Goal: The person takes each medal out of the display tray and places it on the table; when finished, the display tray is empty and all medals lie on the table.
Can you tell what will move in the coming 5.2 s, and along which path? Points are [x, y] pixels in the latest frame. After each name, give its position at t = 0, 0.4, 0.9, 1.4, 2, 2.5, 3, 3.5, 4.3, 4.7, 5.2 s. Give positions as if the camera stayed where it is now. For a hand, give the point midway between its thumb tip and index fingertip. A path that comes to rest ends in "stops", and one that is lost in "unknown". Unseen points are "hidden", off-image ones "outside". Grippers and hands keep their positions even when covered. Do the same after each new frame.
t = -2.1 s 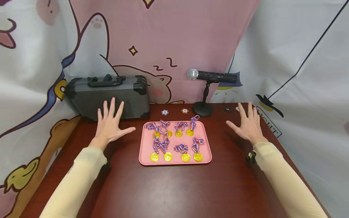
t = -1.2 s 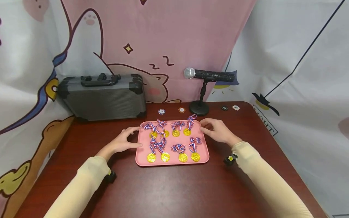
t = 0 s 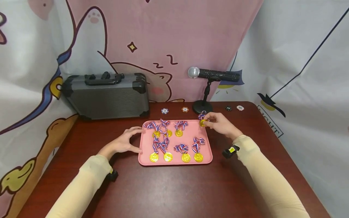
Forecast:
gold medal with striped ribbon: [203, 123] [215, 123] [210, 129] stops
gold medal with striped ribbon: [179, 133] [179, 133] [179, 133] [179, 133] [178, 133] [181, 135] [186, 132] [218, 116] [221, 127] [219, 127] [219, 129]
right hand: [207, 123] [220, 122] [213, 126] [208, 123] [181, 133] [184, 135] [188, 132] [221, 115] [225, 126] [223, 125] [218, 121]

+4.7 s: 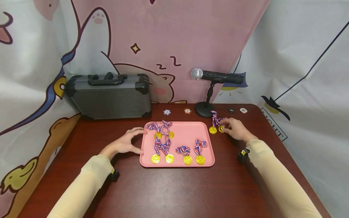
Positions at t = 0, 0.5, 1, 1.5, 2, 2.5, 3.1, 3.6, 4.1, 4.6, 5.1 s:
gold medal with striped ribbon: [171, 135] [171, 135] [171, 135] [170, 134] [175, 132] [182, 127] [217, 114] [235, 127] [231, 132] stops
right hand: [225, 127] [221, 124] [185, 131] [172, 134] [175, 135] [186, 126] [222, 113] [239, 125] [234, 131] stops

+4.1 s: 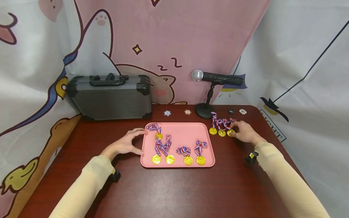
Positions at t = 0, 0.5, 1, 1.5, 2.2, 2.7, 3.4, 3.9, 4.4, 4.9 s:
gold medal with striped ribbon: [159, 136] [159, 136] [159, 136] [159, 136] [159, 136] [158, 136] [161, 134] [178, 124] [224, 113] [245, 124]
right hand: [234, 132] [230, 132] [233, 133] [224, 122] [176, 127] [160, 134] [163, 134] [182, 123] [228, 113] [249, 122]

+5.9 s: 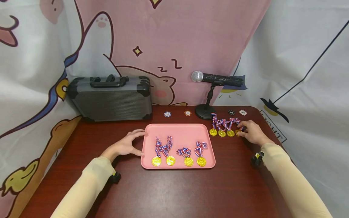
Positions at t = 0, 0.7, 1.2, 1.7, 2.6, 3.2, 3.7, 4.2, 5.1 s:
gold medal with striped ribbon: [201, 162] [201, 162] [201, 162] [201, 162] [212, 146] [218, 148] [217, 151] stops
right hand: [242, 131] [225, 134] [204, 158] [204, 163] [214, 143] [220, 146] [220, 150] [216, 146] [189, 163]

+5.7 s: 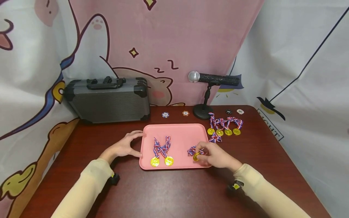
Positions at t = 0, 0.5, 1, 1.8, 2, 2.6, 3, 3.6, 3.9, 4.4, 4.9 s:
gold medal with striped ribbon: [197, 156] [224, 141] [227, 154] [225, 150] stops
gold medal with striped ribbon: [169, 161] [169, 161] [169, 161] [169, 161] [169, 161] [169, 161] [169, 161] [174, 162] [177, 162] [191, 153] [227, 135]
right hand: [201, 157] [228, 141] [230, 153] [226, 149] [226, 146] [191, 149] [172, 160] [174, 164] [178, 164] [189, 152] [227, 132]

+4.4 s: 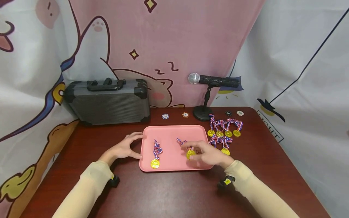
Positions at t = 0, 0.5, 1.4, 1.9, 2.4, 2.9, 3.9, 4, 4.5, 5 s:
gold medal with striped ribbon: [191, 154] [228, 136] [235, 150] stops
gold medal with striped ribbon: [155, 163] [155, 163] [155, 163] [155, 163] [155, 163] [155, 163] [163, 163] [164, 162] [194, 147] [240, 138]
right hand: [189, 154] [227, 133] [238, 150] [237, 146] [198, 148] [165, 159] [168, 163] [169, 161] [197, 145] [242, 138]

